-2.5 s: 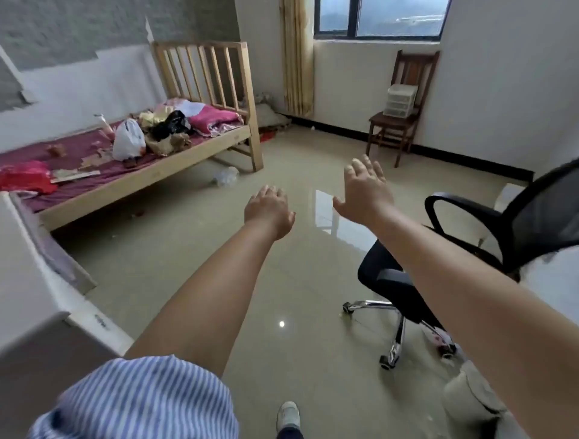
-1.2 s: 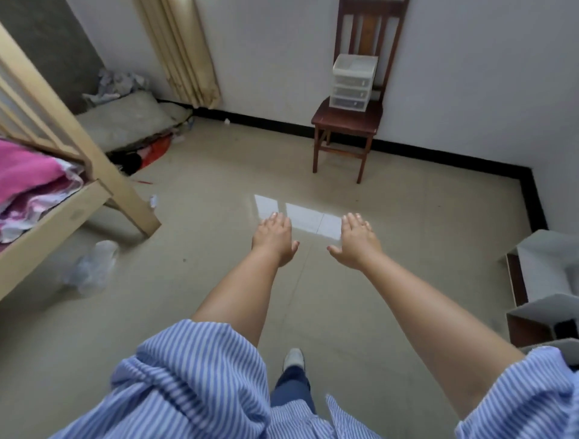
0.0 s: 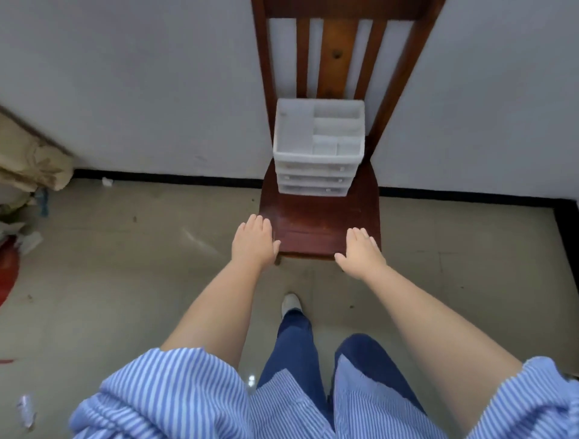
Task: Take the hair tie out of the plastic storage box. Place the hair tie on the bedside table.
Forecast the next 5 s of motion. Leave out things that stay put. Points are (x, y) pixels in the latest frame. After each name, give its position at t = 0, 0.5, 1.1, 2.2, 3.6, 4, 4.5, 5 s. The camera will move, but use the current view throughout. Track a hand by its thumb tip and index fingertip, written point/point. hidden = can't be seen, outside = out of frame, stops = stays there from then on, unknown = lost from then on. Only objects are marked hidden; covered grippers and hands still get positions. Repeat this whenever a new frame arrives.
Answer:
grey-white scrunchie: hidden hidden (296, 179) (286, 222) outside hidden hidden hidden
yellow hair tie: hidden hidden (322, 177) (319, 237) outside hidden hidden hidden
left hand: (277, 239)/(264, 230) (283, 180)/(281, 157) (289, 196)/(288, 174) (283, 233)/(280, 231) outside unknown
right hand: (337, 253)/(349, 239) (310, 185)/(313, 182) (319, 238)/(314, 227) (319, 231)/(318, 232) outside unknown

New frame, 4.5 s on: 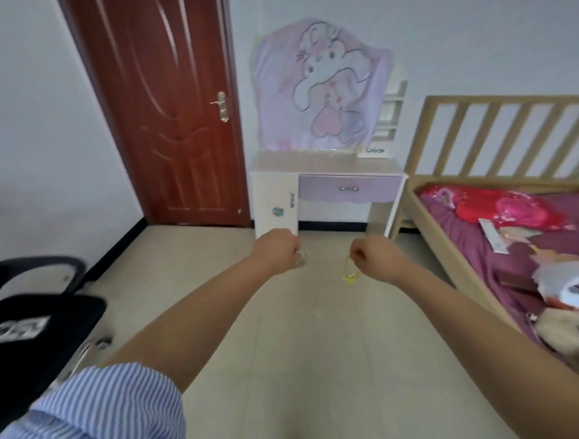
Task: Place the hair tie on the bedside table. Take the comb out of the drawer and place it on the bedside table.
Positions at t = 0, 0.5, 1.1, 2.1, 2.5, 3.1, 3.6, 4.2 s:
grey-white scrunchie: (300, 258) (338, 169) (283, 153) (268, 162) stops
yellow hair tie: (350, 270) (358, 170) (307, 156) (279, 161) stops
wooden drawer with lilac front: (349, 188) (349, 188) (349, 188) (349, 188) (349, 188) (350, 191) (355, 200) (352, 207)
left hand: (296, 251)/(290, 255) (333, 165)/(330, 166) (282, 148)/(277, 151) (267, 166)/(267, 165) (302, 172)/(301, 169) (330, 175)/(327, 169) (330, 174)/(326, 170) (330, 189)/(327, 185)
right hand: (356, 252)/(353, 256) (366, 163)/(360, 158) (305, 149)/(303, 149) (281, 166)/(280, 166) (315, 177)/(320, 177) (342, 199)/(344, 195) (348, 205)/(348, 201) (349, 187)/(350, 193)

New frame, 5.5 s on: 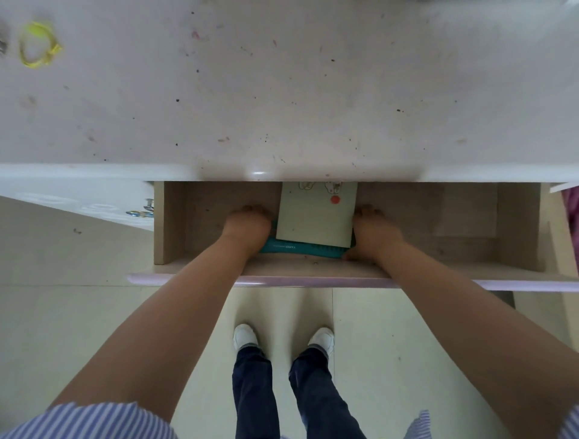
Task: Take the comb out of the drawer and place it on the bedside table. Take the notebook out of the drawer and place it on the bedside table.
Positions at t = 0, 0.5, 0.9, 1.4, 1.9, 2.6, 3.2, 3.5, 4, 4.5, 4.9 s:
teal tail comb: hidden (254, 237) (193, 155) (99, 41) (112, 57) (108, 62) stops
teal wide-tooth comb: (306, 248) (339, 257) (286, 173) (178, 76) (173, 78) (167, 75) stops
pale green notebook: (317, 212) (317, 212) (317, 212) (317, 212) (317, 212) (309, 213) (305, 228) (290, 249) (265, 208) (294, 65) (294, 65)
left hand: (257, 222)/(258, 216) (219, 242)/(209, 240) (138, 196)/(134, 201) (91, 97)/(88, 94) (116, 122)/(112, 90) (267, 228)/(254, 207) (274, 244)/(257, 251) (270, 307)/(252, 316) (247, 290)/(238, 289) (292, 153)/(254, 113) (301, 299)/(307, 214)
right hand: (341, 259)/(352, 222) (377, 254)/(370, 247) (309, 118)/(306, 105) outside outside/(183, 2) (335, 233)/(335, 237) (324, 232)/(330, 240) (314, 252)/(329, 248) (308, 207)/(315, 205) (339, 145)/(361, 105) (389, 305)/(368, 218)

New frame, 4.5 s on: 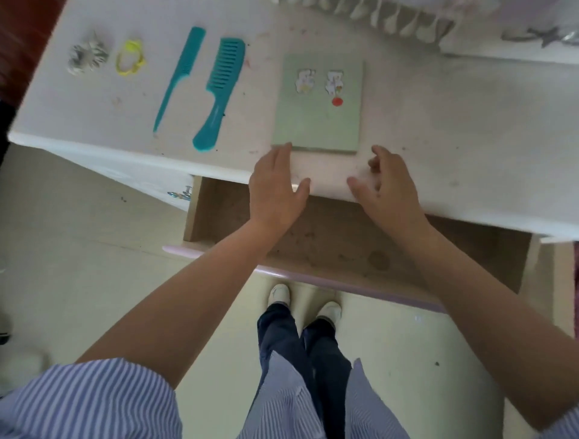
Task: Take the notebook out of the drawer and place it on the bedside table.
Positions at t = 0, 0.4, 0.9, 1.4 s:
wooden drawer with lilac front: (353, 253) (357, 265) (362, 250) (369, 215)
left hand: (306, 174)/(282, 138) (293, 294)/(311, 225) (309, 256)/(313, 184) (308, 225)/(308, 194)
right hand: (344, 175)/(371, 144) (366, 315)/(361, 238) (371, 289)/(382, 220) (383, 231)/(393, 195)

